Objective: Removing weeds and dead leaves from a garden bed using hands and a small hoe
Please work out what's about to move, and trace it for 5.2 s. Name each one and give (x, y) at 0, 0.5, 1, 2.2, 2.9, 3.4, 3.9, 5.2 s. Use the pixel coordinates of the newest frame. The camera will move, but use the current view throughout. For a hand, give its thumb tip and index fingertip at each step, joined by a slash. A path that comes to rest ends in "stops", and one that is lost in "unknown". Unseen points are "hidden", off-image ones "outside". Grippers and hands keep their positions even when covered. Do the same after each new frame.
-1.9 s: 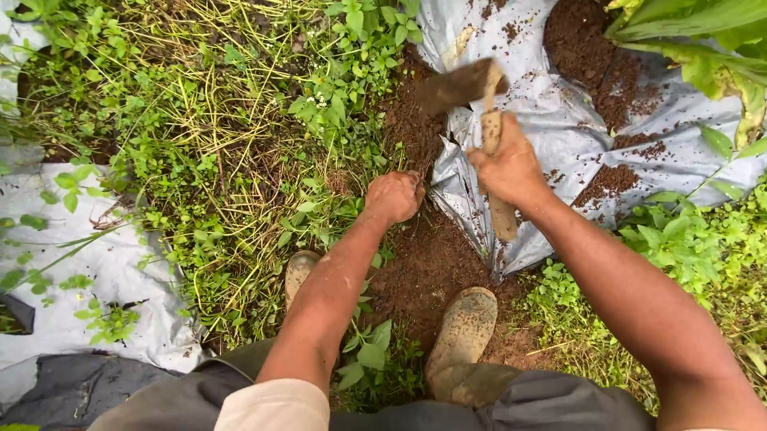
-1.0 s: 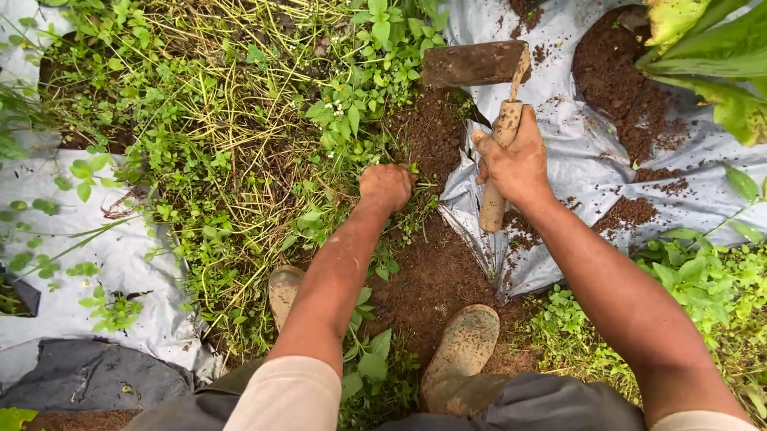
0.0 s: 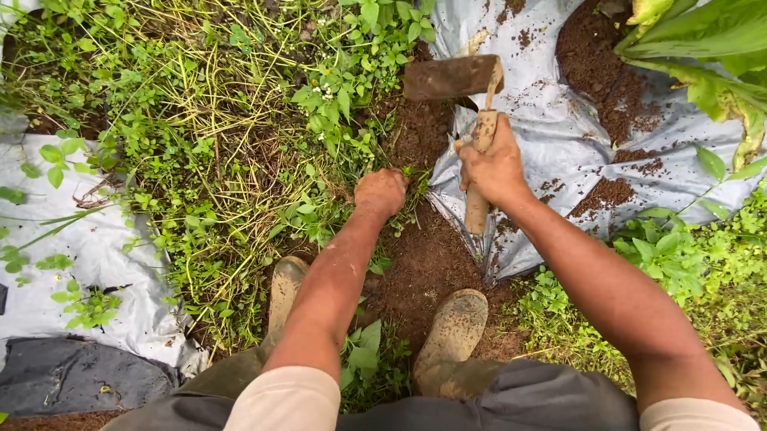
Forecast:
small hoe with wooden handle: (483, 120) (440, 156) (454, 155) (511, 121) (509, 129) (488, 128) (498, 114) (486, 120)
bunch of small thin-stemmed weeds: (401, 192) (388, 201) (363, 212) (380, 210) (375, 185) (345, 195) hidden hidden
left hand: (396, 185)/(390, 194) (392, 208)/(386, 216) (365, 240)/(357, 242) (375, 158)/(380, 156) (405, 182)/(394, 184) (293, 145)/(282, 144) (394, 137)/(388, 111) (400, 172)/(385, 138)
right hand: (459, 153)/(468, 131) (442, 184)/(443, 162) (450, 187)/(453, 169) (483, 155)/(528, 112) (485, 159)/(523, 121) (469, 158)/(487, 138) (472, 148)/(490, 129) (464, 150)/(480, 136)

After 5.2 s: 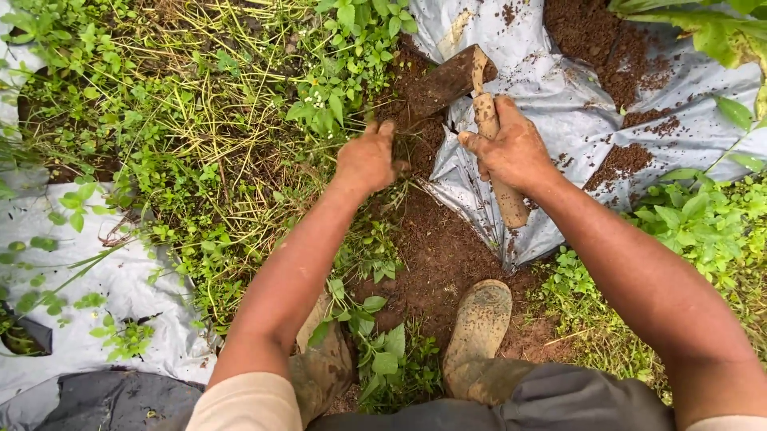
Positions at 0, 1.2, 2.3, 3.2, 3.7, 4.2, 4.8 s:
small hoe with wooden handle: (482, 105) (482, 113) (519, 95) (540, 76) (554, 62) (542, 72) (531, 71)
left hand: (404, 170)/(385, 139) (397, 190)/(399, 172) (424, 137)/(426, 141) (500, 139)/(464, 104) (442, 126)/(426, 122) (492, 138)/(494, 140) (511, 171)/(489, 163)
right hand: (463, 139)/(478, 123) (470, 146)/(484, 134) (493, 128)/(507, 114) (510, 107)/(527, 94) (522, 99)/(541, 84) (513, 104)/(531, 92) (503, 103)/(528, 94)

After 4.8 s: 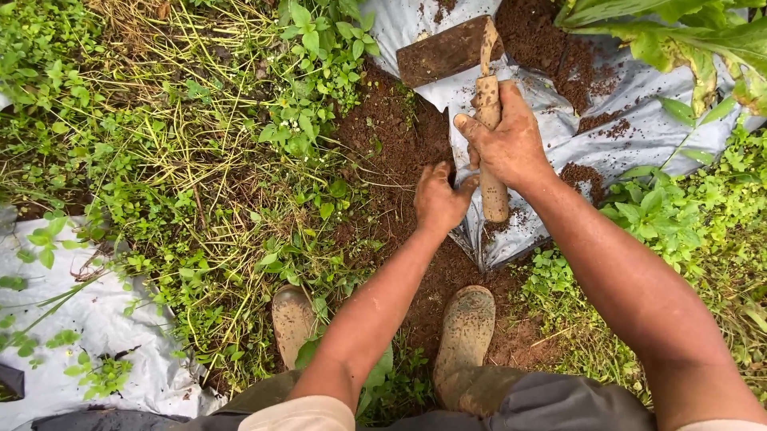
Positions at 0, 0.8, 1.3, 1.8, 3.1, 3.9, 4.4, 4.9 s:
small hoe with wooden handle: (484, 86) (484, 64) (479, 66) (480, 67) (424, 37) (416, 74) (383, 72) (382, 53)
leafy weed with white flowers: (296, 122) (296, 122) (296, 122) (296, 122) (296, 122) (336, 8) (340, 16) (339, 15)
left hand: (480, 180)/(459, 173) (427, 111)/(409, 86) (413, 99)/(411, 104) (374, 120)/(378, 106) (282, 132)/(302, 122) (331, 69)/(329, 62) (323, 89)/(325, 90) (324, 90)/(325, 91)
right hand: (462, 117)/(484, 107) (462, 88)/(473, 78) (456, 94)/(467, 81) (456, 90)/(467, 81) (406, 66)/(416, 56) (389, 86)/(399, 80) (366, 95)/(375, 91) (358, 73)/(365, 72)

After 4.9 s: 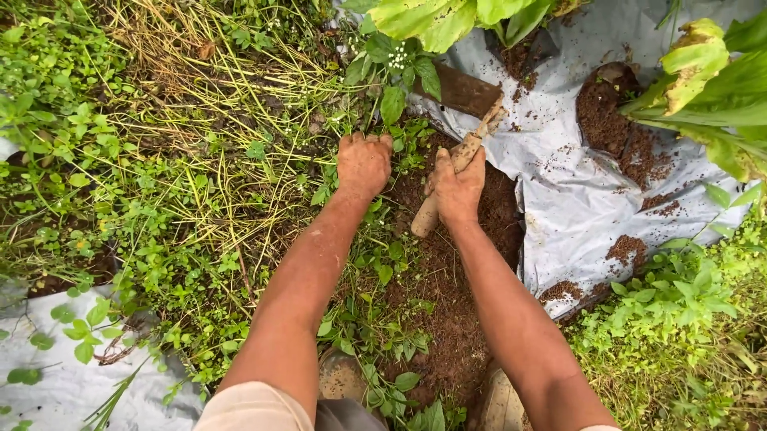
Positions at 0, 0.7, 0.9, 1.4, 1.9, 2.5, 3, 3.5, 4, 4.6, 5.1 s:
small hoe with wooden handle: (471, 136) (473, 162) (463, 155) (471, 147) (434, 145) (496, 186) (500, 173) (469, 150) (484, 149) (458, 178) (481, 171)
leafy weed with white flowers: (393, 74) (369, 82) (364, 88) (364, 93) (360, 98) (365, 107) (362, 106) (352, 111) (345, 114) (334, 114) (323, 125)
left hand: (380, 152)/(379, 151) (386, 143)/(387, 127) (386, 145)/(389, 131) (381, 149)/(383, 134) (379, 151)/(385, 142) (379, 167)/(386, 163) (368, 171)/(381, 162) (357, 186)/(364, 171) (345, 193)/(358, 178) (335, 196)/(343, 180) (331, 203)/(339, 202)
right hand: (442, 152)/(449, 152) (449, 182)/(458, 184) (438, 175)/(449, 176) (443, 172)/(456, 169) (416, 169)/(430, 159) (468, 201)/(478, 198) (465, 193)/(482, 184) (442, 172)/(456, 162) (460, 170)/(469, 162) (447, 193)/(454, 184) (459, 188)/(468, 181)

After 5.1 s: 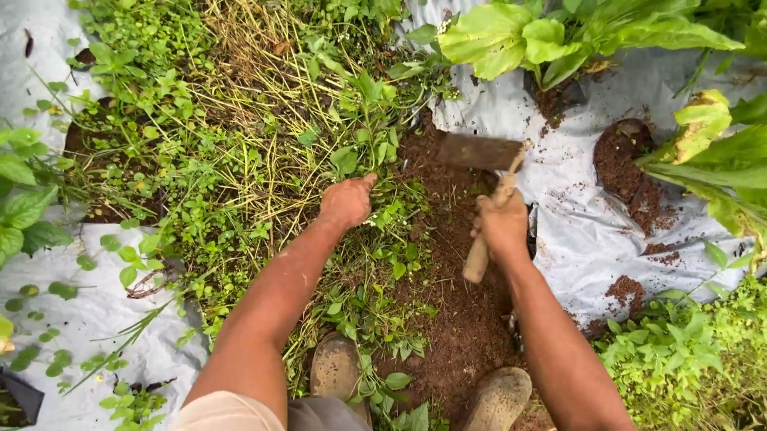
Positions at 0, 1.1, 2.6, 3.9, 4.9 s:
small hoe with wooden handle: (501, 183) (484, 170) (494, 277) (476, 262) (497, 270)
leafy weed with white flowers: (367, 122) (326, 161) (370, 164) (350, 190) (350, 190)
left hand: (360, 191)/(366, 193) (321, 217)/(324, 219) (392, 241)/(398, 235) (304, 249)/(314, 240) (351, 309)/(352, 305)
right hand: (479, 195)/(488, 190) (458, 191)/(466, 188) (470, 295)/(475, 295) (464, 291)/(470, 285) (505, 301)/(505, 287)

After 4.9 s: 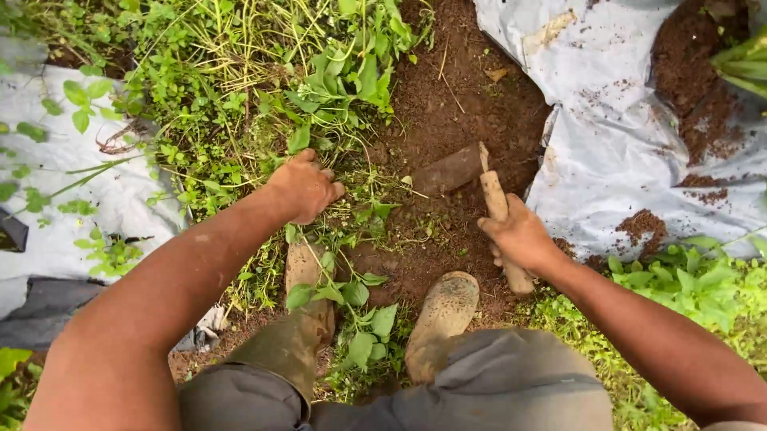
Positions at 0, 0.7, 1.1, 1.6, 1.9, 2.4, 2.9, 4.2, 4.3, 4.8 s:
small hoe with wooden handle: (485, 184) (487, 190) (488, 183) (455, 222) (501, 222) (491, 206) (452, 204) (439, 224) (453, 213) (409, 258)
left hand: (315, 198)/(320, 197) (380, 231)/(397, 218) (318, 232)/(326, 227) (338, 245)/(369, 235) (364, 246)/(403, 246) (318, 218)/(316, 218) (330, 242)/(325, 242) (311, 254)/(311, 254) (311, 257)/(311, 256) (316, 268)/(317, 262)
right hand: (485, 218)/(491, 205) (465, 224)/(471, 218) (460, 221)/(466, 210) (443, 248)/(448, 241) (473, 255)/(482, 247) (463, 237)/(471, 233) (436, 233)/(443, 228) (422, 255)/(427, 248) (422, 248)/(427, 239) (409, 289)/(413, 276)

